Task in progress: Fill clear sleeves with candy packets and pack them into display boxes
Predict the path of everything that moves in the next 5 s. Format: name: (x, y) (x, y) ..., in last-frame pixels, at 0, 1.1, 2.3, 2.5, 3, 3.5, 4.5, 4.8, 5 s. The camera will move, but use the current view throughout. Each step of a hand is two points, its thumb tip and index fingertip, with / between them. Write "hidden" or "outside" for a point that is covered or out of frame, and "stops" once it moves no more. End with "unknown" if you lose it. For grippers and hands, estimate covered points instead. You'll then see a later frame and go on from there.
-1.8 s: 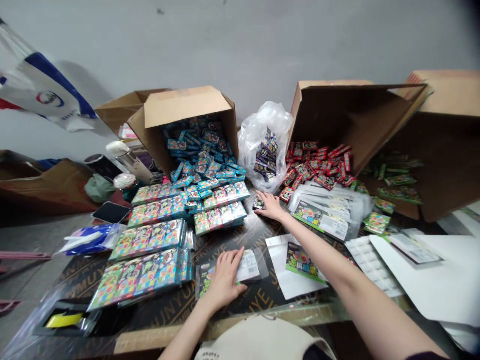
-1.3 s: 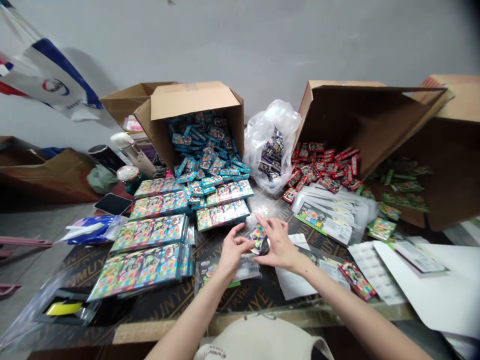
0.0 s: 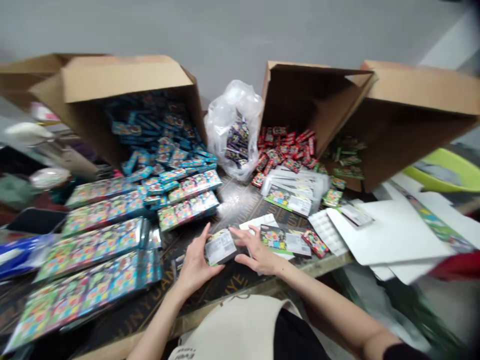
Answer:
clear sleeve with printed card: (208, 253) (194, 268) (208, 251) (204, 252) (202, 257) (188, 270) (203, 252) (219, 261) (222, 269)
red candy packet: (315, 243) (235, 244) hidden hidden hidden hidden hidden hidden hidden
green candy packet: (332, 198) (332, 198) (332, 198) (332, 198) (311, 188) (236, 250) (225, 230) hidden hidden
left hand: (220, 262)/(207, 226) (235, 247)/(237, 253) (218, 258)/(207, 223) (218, 254)/(210, 227) (230, 248)/(223, 226) (231, 246)/(229, 249) (216, 259)/(203, 226) (207, 238)/(210, 233) (202, 239)/(211, 236)
right hand: (239, 256)/(236, 227) (243, 262)/(241, 222) (239, 242)/(236, 218) (282, 198)/(287, 181) (308, 201)/(313, 179) (247, 227)/(227, 241) (232, 243)/(233, 209) (230, 213)/(239, 203) (222, 225)/(234, 203)

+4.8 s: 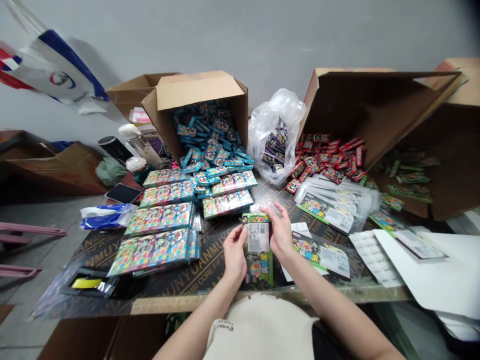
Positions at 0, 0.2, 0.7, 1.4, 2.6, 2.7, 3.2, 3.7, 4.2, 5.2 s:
clear sleeve with printed card: (257, 250) (260, 256) (264, 257) (271, 258) stops
left hand: (245, 229)/(246, 225) (241, 228)/(247, 228) (254, 225)/(253, 220) (263, 228)/(261, 228) (264, 230)/(269, 227) (263, 230)/(269, 227) (264, 230)/(269, 227) (262, 230)/(267, 227) (263, 231)/(267, 227) (260, 232)/(261, 233)
right hand: (268, 210)/(275, 203) (260, 219)/(271, 202) (270, 220)/(270, 214) (271, 223)/(272, 224) (286, 223)/(282, 219) (284, 224)/(280, 219) (276, 229)/(275, 229) (279, 229)/(276, 231) (279, 233)/(278, 233) (279, 233)/(278, 238)

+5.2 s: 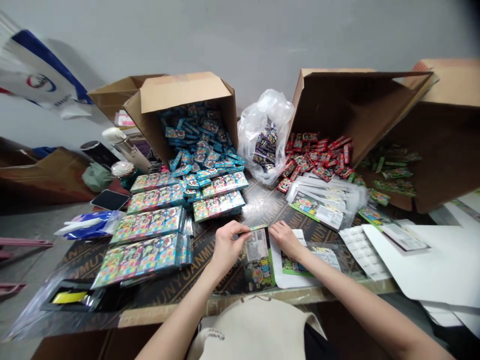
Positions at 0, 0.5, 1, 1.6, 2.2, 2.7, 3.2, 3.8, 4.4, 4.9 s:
clear sleeve with printed card: (259, 259) (258, 259) (257, 261) (257, 261) (240, 255) (231, 255) (250, 260) (250, 263) stops
left hand: (249, 234)/(251, 234) (249, 234)/(250, 237) (249, 235)/(252, 235) (254, 234)/(248, 240) (233, 240)/(235, 227) (250, 274)/(253, 257) (243, 240)/(240, 231) (241, 234)/(240, 236) (241, 243)/(250, 238) (243, 240)/(243, 242)
right hand: (271, 234)/(270, 238) (272, 227)/(269, 227) (265, 213)/(266, 215) (249, 231)/(256, 229) (281, 230)/(280, 226) (281, 231)/(279, 235) (261, 227)/(259, 214) (256, 230)/(258, 221) (267, 236)/(260, 226) (244, 233)/(251, 235)

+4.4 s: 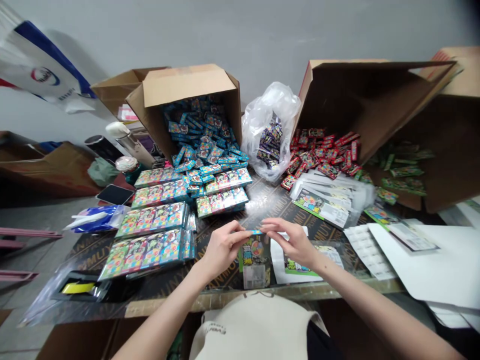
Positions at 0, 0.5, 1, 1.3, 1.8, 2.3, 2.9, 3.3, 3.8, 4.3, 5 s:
clear sleeve with printed card: (255, 260) (253, 261) (255, 260) (251, 251) (223, 200) stops
clear sleeve with printed card: hidden hidden hidden (322, 206) (322, 206) (322, 206) (320, 204) (323, 203) (325, 198) (245, 236) (263, 252)
left hand: (245, 239)/(254, 235) (247, 237)/(247, 238) (254, 234)/(247, 234) (247, 240)/(248, 233) (238, 209)/(238, 196) (275, 230)/(275, 222) (288, 220)/(285, 214) (267, 241)/(266, 233) (261, 251)/(261, 242) (233, 226)/(255, 221) (266, 270)/(271, 241)
right hand: (272, 233)/(265, 223) (249, 230)/(255, 232) (247, 229)/(249, 217) (277, 233)/(280, 226) (295, 258)/(300, 248) (291, 246)/(292, 242) (328, 216)/(338, 199) (339, 202)/(341, 200) (353, 191)/(352, 196) (258, 248)/(261, 252) (268, 248)/(277, 242)

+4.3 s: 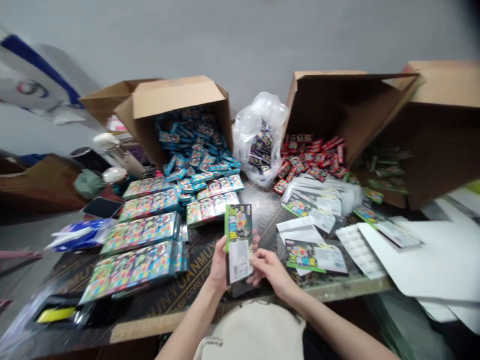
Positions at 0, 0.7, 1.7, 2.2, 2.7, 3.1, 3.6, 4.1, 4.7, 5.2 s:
clear sleeve with printed card: (239, 245) (257, 260) (252, 265) (248, 250) (251, 265) (253, 266) (254, 270) (256, 268) (249, 260) (225, 247)
left hand: (226, 235)/(249, 229) (260, 280)/(265, 249) (250, 252)/(249, 269) (247, 262)/(248, 252) (234, 233)/(246, 233) (254, 246)/(256, 240) (251, 239)/(250, 239) (252, 250)/(253, 248) (240, 234)/(244, 232) (200, 233)/(197, 229)
right hand: (253, 257)/(257, 261) (262, 256)/(271, 249) (254, 241)/(255, 249) (256, 264)/(250, 252) (268, 231)/(254, 234) (267, 233)/(263, 230) (261, 241)/(260, 238) (264, 239)/(260, 242) (298, 217)/(295, 212) (245, 253)/(240, 246)

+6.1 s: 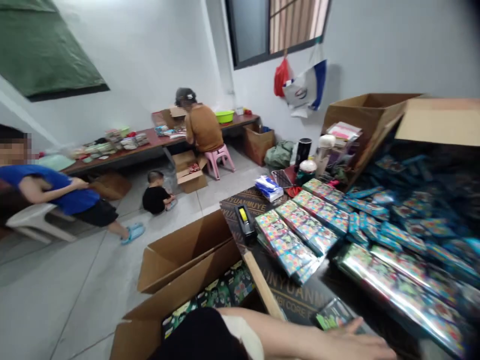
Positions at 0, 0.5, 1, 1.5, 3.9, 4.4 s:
clear sleeve with printed card: (341, 322) (348, 344) outside outside (355, 349) (358, 352)

